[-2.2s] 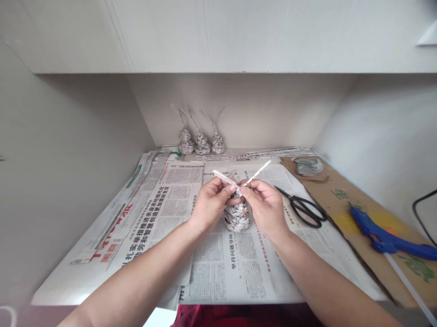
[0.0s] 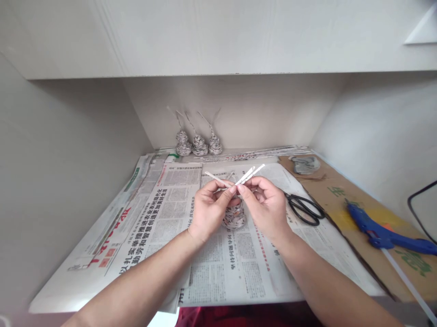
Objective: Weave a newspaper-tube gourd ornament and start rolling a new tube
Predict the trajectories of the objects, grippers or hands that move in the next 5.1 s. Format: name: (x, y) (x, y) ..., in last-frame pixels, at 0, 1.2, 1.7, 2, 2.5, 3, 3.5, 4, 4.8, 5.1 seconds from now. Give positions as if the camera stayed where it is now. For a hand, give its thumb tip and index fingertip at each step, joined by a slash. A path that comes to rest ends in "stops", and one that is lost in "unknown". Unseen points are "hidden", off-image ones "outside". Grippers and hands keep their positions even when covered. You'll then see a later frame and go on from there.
left hand: (239, 189)/(234, 188) (244, 200)/(240, 194) (236, 186)/(230, 187) (236, 188)/(234, 188) (237, 187)/(231, 186) (240, 193)/(239, 189) (237, 188)/(235, 189) (243, 192)/(239, 191) (239, 193)/(236, 192) (243, 202)/(238, 198)
right hand: (240, 187)/(242, 188) (238, 194)/(240, 185) (236, 190)/(237, 188) (239, 188)/(239, 189) (237, 189)/(240, 190) (239, 188)/(241, 191) (239, 191)/(238, 187) (242, 187)/(244, 189) (242, 187)/(240, 189) (240, 198)/(241, 195)

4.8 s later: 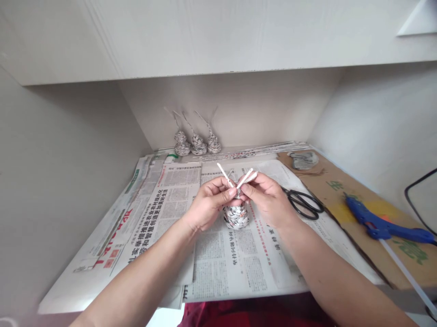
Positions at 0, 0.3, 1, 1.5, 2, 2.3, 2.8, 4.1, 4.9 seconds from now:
woven newspaper gourd with braided stem: (236, 214) (236, 215) (230, 212) (230, 211) (232, 209) (233, 209) (235, 207) (232, 196) (226, 209)
left hand: (239, 190)/(236, 189) (242, 199)/(238, 195) (236, 184)/(231, 185) (235, 185)/(234, 186) (237, 187)/(234, 186) (237, 184)/(234, 184) (240, 193)/(241, 188) (238, 192)/(239, 190) (237, 188)/(234, 191)
right hand: (241, 185)/(239, 186) (239, 195)/(240, 192) (237, 187)/(235, 184) (238, 189)/(238, 192) stops

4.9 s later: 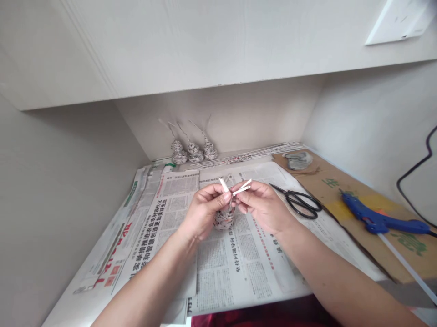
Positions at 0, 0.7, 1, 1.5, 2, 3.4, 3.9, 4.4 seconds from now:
woven newspaper gourd with braided stem: (224, 216) (226, 218) (221, 216) (225, 210) (229, 214) (229, 208) (228, 211) (219, 213)
left hand: (233, 194)/(231, 197) (237, 199)/(233, 201) (230, 191)/(227, 192) (232, 193)/(231, 193) (234, 193)/(233, 191) (229, 191)/(227, 195) (233, 195)/(231, 198) (224, 188)/(222, 191)

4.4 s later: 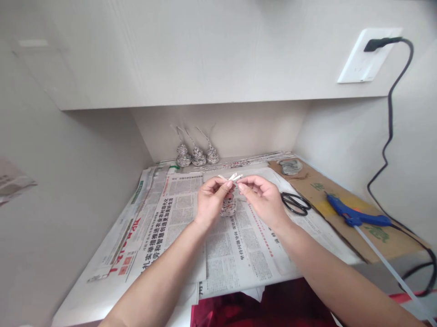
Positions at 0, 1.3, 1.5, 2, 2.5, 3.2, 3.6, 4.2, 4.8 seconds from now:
woven newspaper gourd with braided stem: (229, 204) (227, 194) (226, 201) (225, 202) (223, 203) (224, 192) (214, 196) (219, 212) (221, 212)
short rolled paper tube: hidden hidden hidden hidden hidden hidden hidden (238, 185) (254, 158)
left hand: (233, 183)/(231, 187) (221, 174)/(220, 177) (221, 175)/(219, 177) (229, 181)/(223, 183) (236, 189)/(231, 187) (230, 183)/(228, 183) (207, 167)/(204, 171) (222, 175)/(218, 180) (231, 180)/(226, 184)
right hand: (239, 184)/(238, 183) (223, 173)/(224, 174) (223, 172)/(223, 173) (227, 177)/(226, 177) (229, 180)/(227, 181) (232, 177)/(230, 179) (243, 167)/(243, 169) (240, 187)/(239, 186) (248, 166)/(244, 163)

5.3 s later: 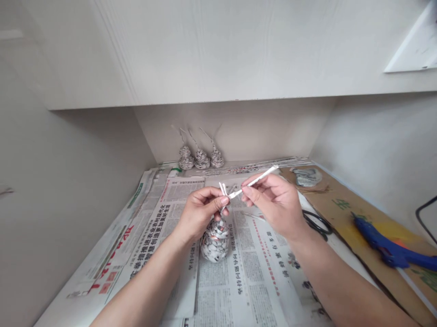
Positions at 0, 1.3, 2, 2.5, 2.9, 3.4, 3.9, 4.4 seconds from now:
woven newspaper gourd with braided stem: (216, 238) (215, 237) (216, 227) (213, 209) (218, 211) (219, 218) (221, 217) (230, 234)
blue hot glue gun: (391, 251) (391, 251) (391, 251) (391, 251) (391, 251) (391, 247) (372, 244) (338, 237)
short rolled paper tube: (258, 179) (261, 183) (254, 197) hidden hidden hidden hidden hidden
left hand: (231, 198)/(225, 201) (231, 199)/(226, 200) (228, 198)/(223, 198) (229, 201)/(229, 201) (230, 203)/(227, 200) (231, 203)/(227, 201) (237, 206)/(232, 206) (249, 218)/(244, 218)
right hand: (244, 189)/(244, 187) (247, 189)/(248, 190) (253, 196)/(255, 198) (266, 203)/(272, 207) (322, 230)/(317, 229) (431, 270)/(406, 242) unknown

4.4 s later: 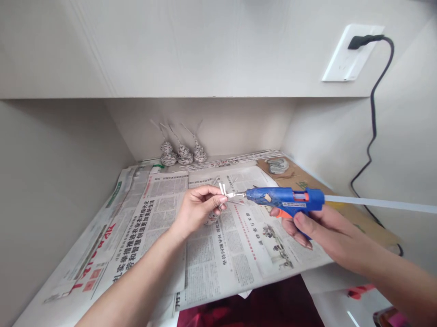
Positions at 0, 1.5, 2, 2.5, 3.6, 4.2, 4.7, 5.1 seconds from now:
woven newspaper gourd with braided stem: (213, 213) (215, 214) (210, 208) (205, 208) (201, 205) (202, 208) stops
blue hot glue gun: (290, 201) (286, 212) (317, 200) (327, 197) (315, 192) stops
short rolled paper tube: hidden hidden hidden hidden (236, 175) (232, 179) (232, 179) (230, 183)
left hand: (228, 197)/(225, 198) (229, 200)/(226, 200) (214, 186)/(211, 185) (210, 183)/(207, 183) (211, 183)/(209, 184) (214, 183)/(211, 185) (215, 185)/(212, 185) (217, 187)/(213, 187)
right hand: (292, 217)/(288, 228) (289, 228)/(278, 208) (319, 210)/(315, 200) (330, 192)/(329, 192) (236, 174)/(233, 175) (231, 179)/(230, 184) (231, 181)/(227, 183) (231, 182)/(233, 187)

